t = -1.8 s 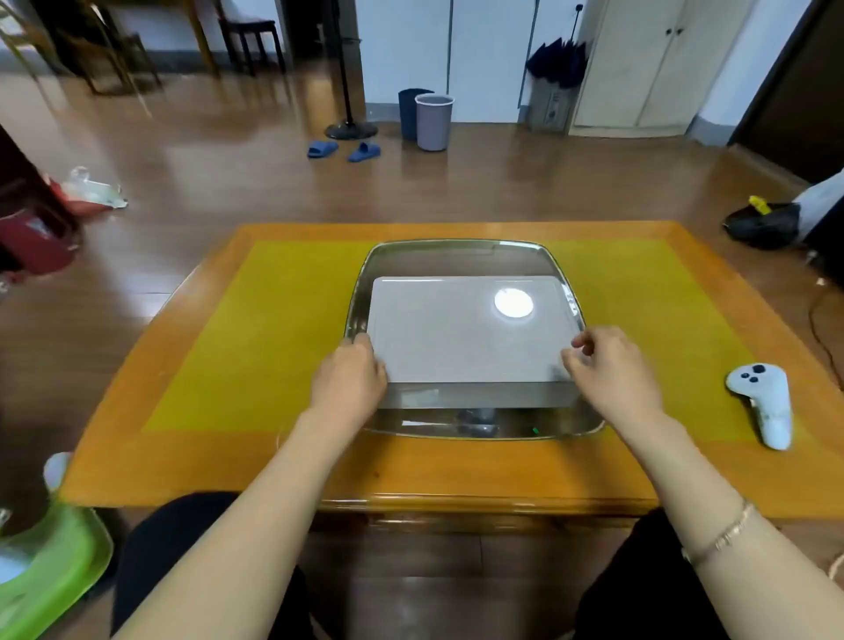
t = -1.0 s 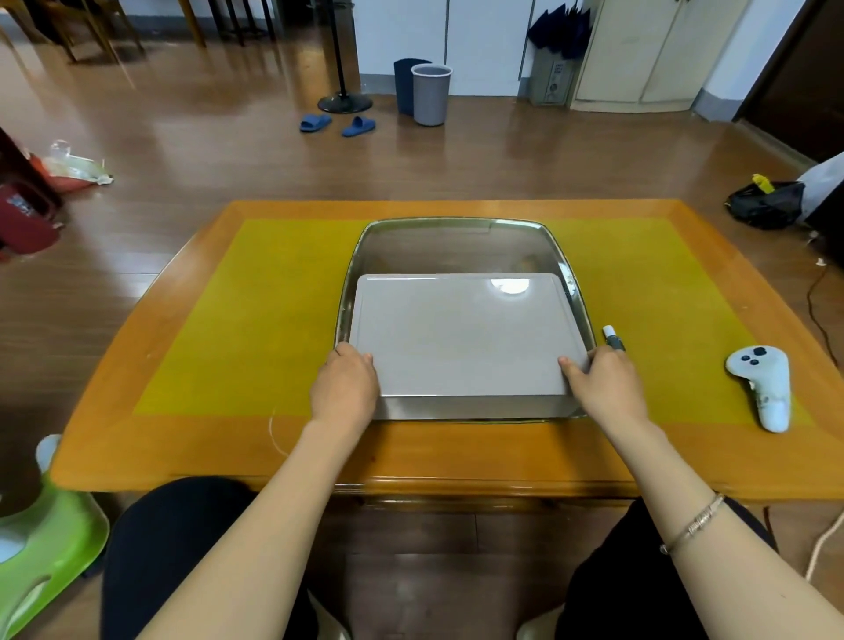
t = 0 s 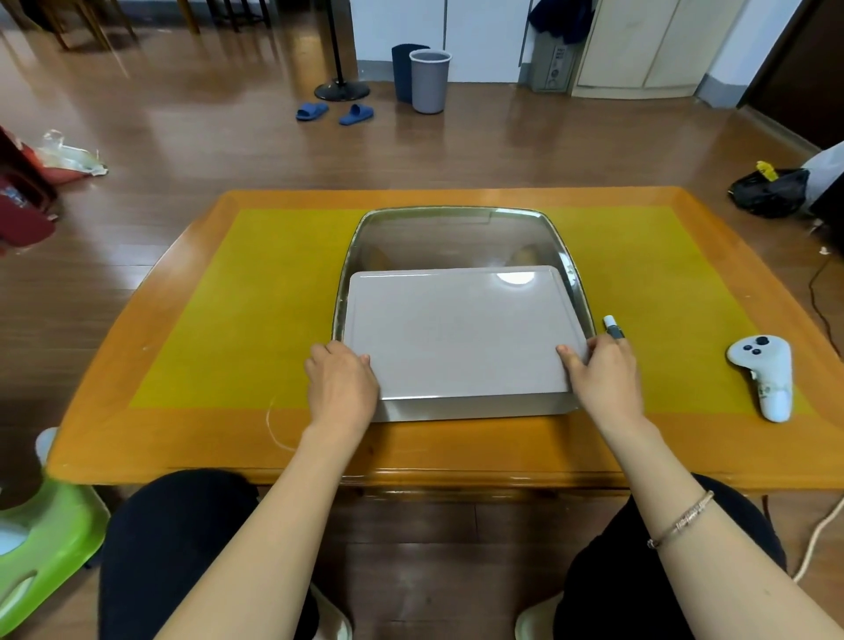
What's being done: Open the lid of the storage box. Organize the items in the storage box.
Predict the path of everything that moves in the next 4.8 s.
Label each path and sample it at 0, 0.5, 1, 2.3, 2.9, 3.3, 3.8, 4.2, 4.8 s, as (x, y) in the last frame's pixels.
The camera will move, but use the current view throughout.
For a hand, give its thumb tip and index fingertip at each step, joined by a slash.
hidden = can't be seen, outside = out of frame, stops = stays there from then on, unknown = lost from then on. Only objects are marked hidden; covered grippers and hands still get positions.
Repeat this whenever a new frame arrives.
grey box lid: (463, 331) (463, 329) (469, 323) (323, 251) (245, 308) (260, 356) (266, 360) (256, 354) (241, 351)
grey storage box: (470, 406) (465, 344) stops
left hand: (359, 353)/(333, 352) (383, 343)/(332, 344) (372, 345)/(324, 341) (239, 293)/(247, 264) (135, 332)/(140, 336) (163, 367)/(169, 366) (216, 365)/(196, 353) (318, 373)/(286, 358) (346, 314)/(333, 310)
right hand: (563, 344)/(589, 348) (560, 343)/(587, 351) (564, 318)/(565, 329) (410, 278)/(421, 278) (363, 335)/(381, 319) (393, 349)/(413, 332) (401, 352)/(416, 336) (490, 350)/(499, 329) (552, 347)/(577, 314)

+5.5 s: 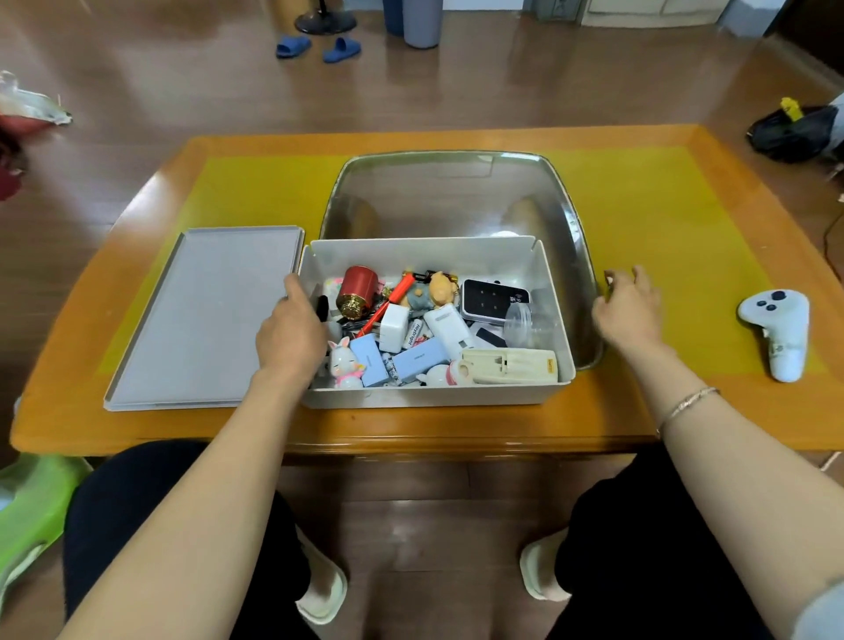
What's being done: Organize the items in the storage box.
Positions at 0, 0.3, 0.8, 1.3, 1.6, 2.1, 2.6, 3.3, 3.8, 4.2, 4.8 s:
grey storage box: (433, 323) (433, 324) (429, 322) (423, 348) (417, 347) stops
small dark bottle with white cap: (611, 281) (607, 286) (610, 281) (533, 293) (531, 291) (534, 281) (537, 279) (542, 278) stops
white device with black screen: (494, 301) (494, 301) (494, 301) (494, 301) (494, 301) (501, 323) (443, 316) (422, 322) (405, 327) stops
clear plastic cup: (520, 323) (520, 323) (520, 323) (520, 323) (520, 323) (520, 323) (520, 323) (522, 337) (488, 351) (472, 386) (472, 386)
left hand: (306, 321)/(295, 286) (306, 322)/(295, 285) (294, 316)/(290, 285) (289, 341)/(280, 311) (405, 298)/(396, 258) (496, 345)/(481, 303) (430, 340)/(415, 288) (536, 358)/(523, 309) (485, 379)/(501, 331) (509, 354)/(468, 356) (537, 358)/(524, 319)
right hand: (605, 298)/(613, 271) (602, 315)/(605, 295) (610, 289)/(614, 279) (526, 302)/(531, 280) (523, 296)/(528, 277) (527, 287)/(534, 269) (531, 286)/(537, 270) stops

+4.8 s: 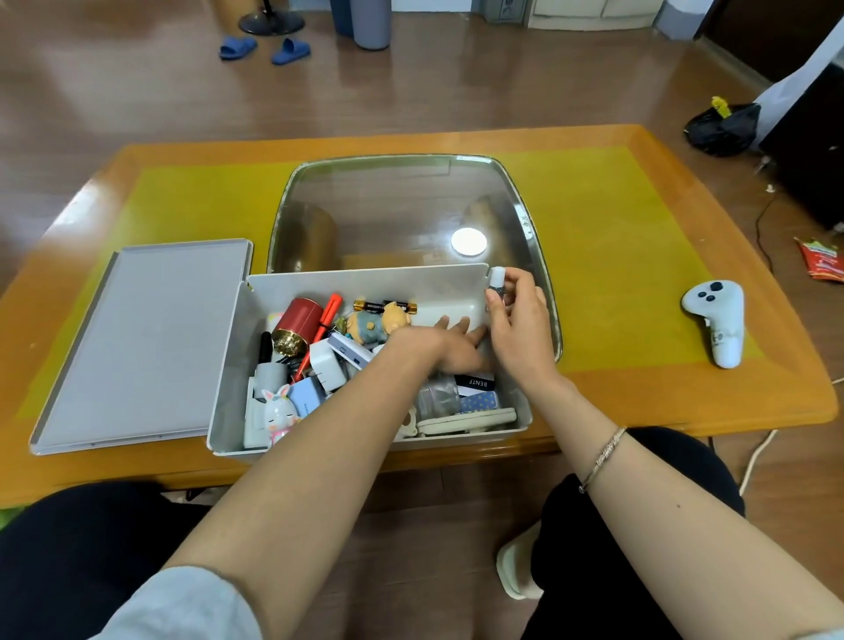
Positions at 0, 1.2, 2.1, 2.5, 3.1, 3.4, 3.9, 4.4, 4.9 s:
small dark bottle with white cap: (497, 281) (453, 320) (446, 324) (470, 317) (473, 312) (471, 322) stops
white device with black screen: (351, 350) (351, 350) (351, 350) (351, 350) (351, 350) (351, 350) (373, 367) (374, 356) (354, 328)
clear plastic cup: (438, 397) (438, 397) (438, 397) (438, 397) (438, 397) (438, 397) (438, 397) (431, 376) (440, 360)
left hand: (496, 362)/(483, 323) (461, 331)/(453, 320) (428, 324)/(426, 316) (465, 350)/(468, 324) (458, 364)/(478, 323) (466, 328)/(465, 311) (364, 345)/(359, 326) (359, 371)/(377, 328) (335, 331)/(331, 310)
right hand: (491, 291)/(496, 272) (464, 304)/(468, 291) (498, 312)/(497, 286) (497, 311)/(496, 286) (497, 310)/(496, 285) (498, 310)/(501, 280) (413, 354)/(414, 335) (407, 386)/(428, 352) (413, 349)/(452, 334)

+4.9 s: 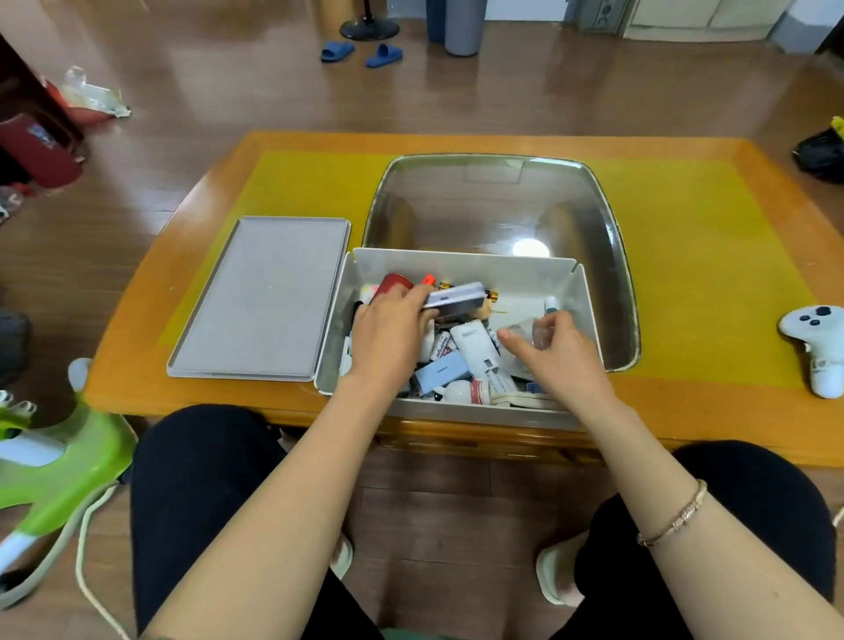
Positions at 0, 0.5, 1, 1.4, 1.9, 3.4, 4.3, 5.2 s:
white device with black screen: (452, 300) (377, 319) (347, 330) (361, 327) (376, 320) (346, 316) stops
clear plastic cup: (522, 343) (431, 348) (430, 360) (430, 355) (425, 379) stops
cream remote control: (525, 400) (525, 400) (509, 395) (512, 385) (479, 339) hidden (474, 394) (474, 394)
white and pink rabbit figurine: hidden hidden hidden hidden hidden (367, 378) (509, 312) (550, 337)
white rabbit figurine with black hat: (466, 393) (466, 393) (466, 393) (466, 393) (466, 393) (466, 393) (466, 393) (487, 396)
left hand: (429, 303)/(427, 285) (363, 334)/(356, 297) (453, 339)/(439, 301) (457, 367)/(440, 329) (367, 320)/(349, 300) (340, 343)/(344, 301) (342, 368)/(321, 298) (488, 390)/(511, 385)
right hand: (498, 328)/(534, 321) (448, 345)/(460, 287) (508, 398)/(511, 379) (502, 360)/(512, 381) (473, 297)/(467, 313) (352, 360)/(357, 358) (492, 321)/(506, 299) (536, 341)/(555, 316)

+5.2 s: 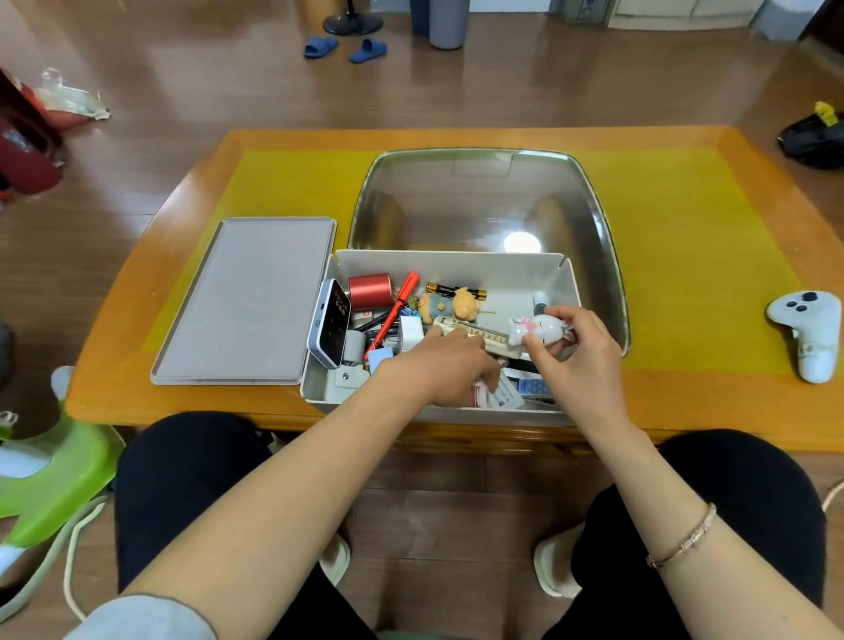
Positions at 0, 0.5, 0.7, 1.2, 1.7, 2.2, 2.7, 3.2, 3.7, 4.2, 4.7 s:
white and pink rabbit figurine: (539, 331) (563, 317) (567, 315) (560, 312) (559, 305) (552, 300) (530, 284) (518, 288) stops
white rabbit figurine with black hat: (477, 393) (471, 306) (506, 312) (480, 319) (488, 295) (456, 294) (464, 273) (449, 260) (455, 271) (458, 272) (480, 272)
left hand: (478, 387)/(501, 381) (488, 305)/(486, 290) (509, 293)/(495, 297) (490, 307)/(476, 305) (493, 279)/(472, 279) (461, 273)/(444, 275) (459, 267)/(452, 256) (447, 269)/(458, 276) (475, 278)/(460, 274) (477, 280)/(457, 254) (494, 286)/(474, 268)
right hand: (525, 336)/(543, 310) (553, 322)/(574, 300) (560, 320)/(578, 302) (541, 316)/(575, 294) (545, 309)/(571, 288) (539, 301)/(568, 282) (531, 280)/(534, 279) (524, 276)/(520, 274) (530, 273)/(519, 268) (527, 282)/(528, 271) (509, 270)/(509, 257)

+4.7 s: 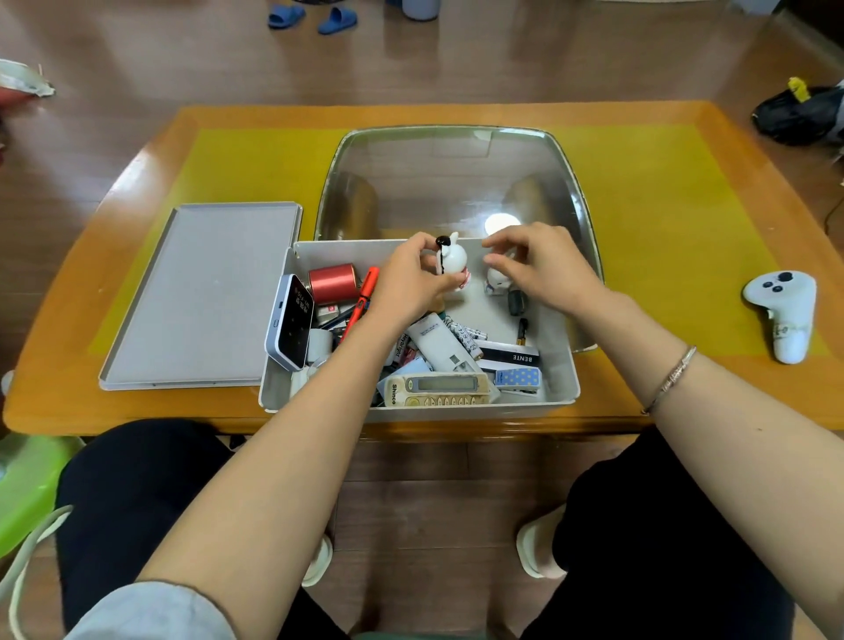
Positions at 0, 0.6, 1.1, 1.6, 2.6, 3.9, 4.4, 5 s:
white rabbit figurine with black hat: (452, 260) (473, 271) (461, 276) (466, 276) (473, 275) (476, 269) (480, 275) (489, 275)
left hand: (468, 274)/(447, 256) (475, 287)/(482, 239) (471, 279)/(448, 254) (463, 283)/(450, 252) (441, 277)/(455, 257) (481, 297)/(481, 288) (469, 267)/(468, 250) (482, 267)/(477, 254)
right hand: (484, 256)/(483, 242) (477, 268)/(482, 259) (504, 256)/(505, 242) (505, 259)/(505, 248) (526, 255)/(527, 248) (509, 264)/(511, 247) (517, 252)/(516, 251) (516, 257)/(506, 250)

